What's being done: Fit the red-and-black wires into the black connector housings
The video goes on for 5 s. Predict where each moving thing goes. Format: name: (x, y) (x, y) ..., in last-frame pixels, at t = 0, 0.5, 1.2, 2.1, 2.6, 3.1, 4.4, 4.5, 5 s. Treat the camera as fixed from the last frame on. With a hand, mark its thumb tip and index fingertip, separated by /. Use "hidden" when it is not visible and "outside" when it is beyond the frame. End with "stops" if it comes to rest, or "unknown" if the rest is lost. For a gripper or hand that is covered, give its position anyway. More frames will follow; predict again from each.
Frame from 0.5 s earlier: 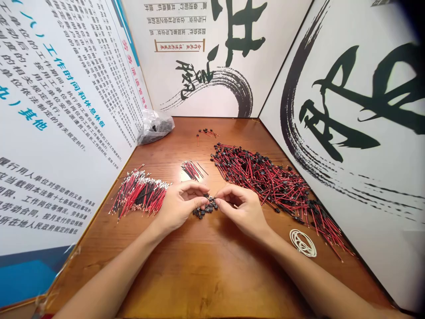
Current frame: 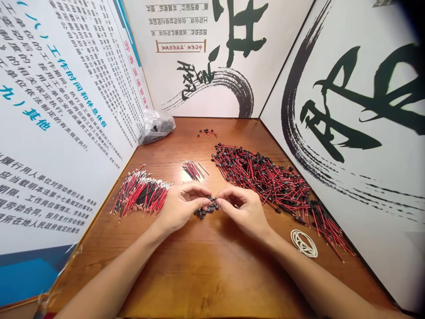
black connector housing: (210, 197) (210, 196) (212, 202) stops
black wire with metal terminal: (217, 197) (217, 197) (219, 201) (220, 202) (220, 201) (223, 206) stops
red wire with metal terminal: hidden hidden hidden hidden hidden hidden (174, 186) (174, 186) (183, 184)
left hand: (213, 202)/(211, 195) (214, 202)/(212, 196) (216, 204)/(215, 201) (215, 206)/(215, 206) (214, 204)/(215, 199) (211, 204)/(215, 203) (210, 206)/(217, 204) (210, 206)/(217, 204) (211, 205)/(215, 201)
right hand: (218, 200)/(216, 204) (219, 201)/(216, 205) (216, 202)/(213, 208) (215, 204)/(219, 209) (220, 195)/(220, 201) (179, 185)/(173, 190) (179, 182)/(177, 184) (177, 181)/(178, 182) (188, 171)/(190, 168)

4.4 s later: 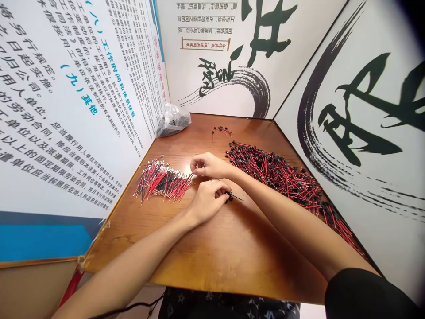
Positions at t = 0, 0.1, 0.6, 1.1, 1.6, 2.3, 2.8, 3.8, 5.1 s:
red wire with metal terminal: (191, 175) (191, 174) (202, 172) (232, 180) (231, 184) (233, 184) (233, 184) (234, 184) (232, 187)
left hand: (225, 195)/(232, 194) (225, 195)/(232, 194) (226, 194)/(230, 191) (229, 193)/(229, 187) (229, 191)/(229, 185) (230, 193)/(230, 187) (229, 192)/(231, 188) (232, 194)/(231, 189) (228, 192)/(228, 190)
right hand: (196, 171)/(194, 173) (195, 170)/(195, 171) (208, 160)/(210, 158) (233, 181)/(232, 178) (234, 189)/(231, 190) (232, 188)/(232, 188) (232, 188)/(234, 186) (232, 189)/(236, 186) (230, 190)/(231, 192)

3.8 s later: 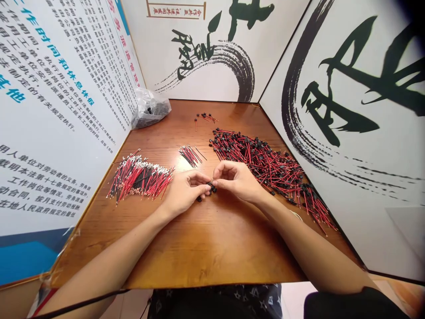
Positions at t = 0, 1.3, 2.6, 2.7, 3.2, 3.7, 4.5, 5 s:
red wire with metal terminal: hidden hidden hidden hidden hidden hidden (168, 163) (202, 182)
left hand: (212, 188)/(212, 183) (208, 186)/(209, 184) (193, 170)/(192, 169) (194, 170)/(193, 170) (180, 166)/(184, 166) (159, 172)/(163, 174) (166, 165)/(170, 167) (210, 185)/(201, 185)
right hand: (211, 183)/(216, 179) (210, 184)/(211, 186) (241, 159)/(241, 162) (234, 164)/(233, 166) (214, 182)/(211, 187) (212, 185)/(210, 189) (211, 184)/(209, 187) (204, 183)/(202, 183)

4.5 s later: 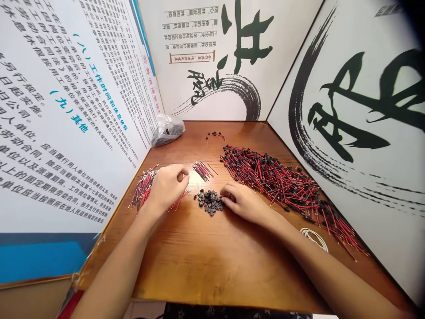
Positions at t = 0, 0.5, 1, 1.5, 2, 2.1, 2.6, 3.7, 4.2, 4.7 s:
red wire with metal terminal: (185, 175) (216, 193) (222, 196) (228, 191) (226, 197) (226, 198) (226, 196) (227, 190) stops
left hand: (183, 177)/(187, 179) (224, 197)/(215, 196) (220, 196)/(217, 197) (210, 195)/(213, 195) (211, 198)/(218, 199) (212, 198)/(217, 200) (213, 198)/(217, 198) (219, 196)/(224, 194) (219, 194)/(223, 193) (222, 193)/(224, 191)

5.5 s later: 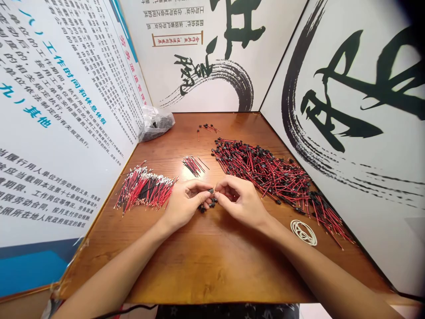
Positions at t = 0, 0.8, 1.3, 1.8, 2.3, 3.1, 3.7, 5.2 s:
red wire with metal terminal: (217, 191) (217, 192) (218, 189) (217, 190) (218, 194) (215, 193) (196, 172) (182, 160)
black connector housing: (211, 191) (211, 191) (209, 189) (209, 188) (211, 194) (210, 194) (185, 171) (168, 162)
left hand: (213, 194)/(214, 190) (210, 194)/(212, 192) (209, 192)/(210, 190) (210, 191)/(210, 188) (208, 195)/(212, 194) (208, 197)/(213, 195) (190, 174)/(185, 170) (172, 165)/(168, 163)
right hand: (218, 194)/(218, 197) (219, 193)/(219, 198) (219, 191)/(220, 196) (220, 191)/(219, 196) (218, 194)/(219, 200) (215, 194)/(214, 199) (221, 188)/(219, 193) (198, 179)/(197, 175)

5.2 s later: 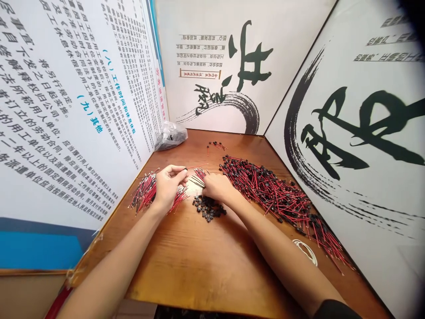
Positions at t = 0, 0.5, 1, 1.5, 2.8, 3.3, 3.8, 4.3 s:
red wire with metal terminal: (198, 169) (214, 187) (227, 193) (232, 198) (229, 199) hidden hidden hidden
black connector housing: (186, 169) (203, 183) (215, 191) (219, 197) stops
black wire with metal terminal: (199, 180) (215, 196) (220, 203) (221, 207) (227, 201) (229, 203) stops
left hand: (190, 172)/(185, 170) (207, 185)/(202, 183) (219, 195)/(214, 193) (222, 200)/(218, 200) (222, 200)/(220, 200) (220, 202)/(222, 203) (223, 202)/(223, 203) (224, 200)/(221, 200)
right hand: (207, 188)/(206, 185) (227, 206)/(219, 205) (227, 209)/(224, 212) (222, 209)/(218, 213) (230, 203)/(225, 206) (231, 204)/(228, 209) (232, 205)/(229, 210) (230, 203)/(226, 203)

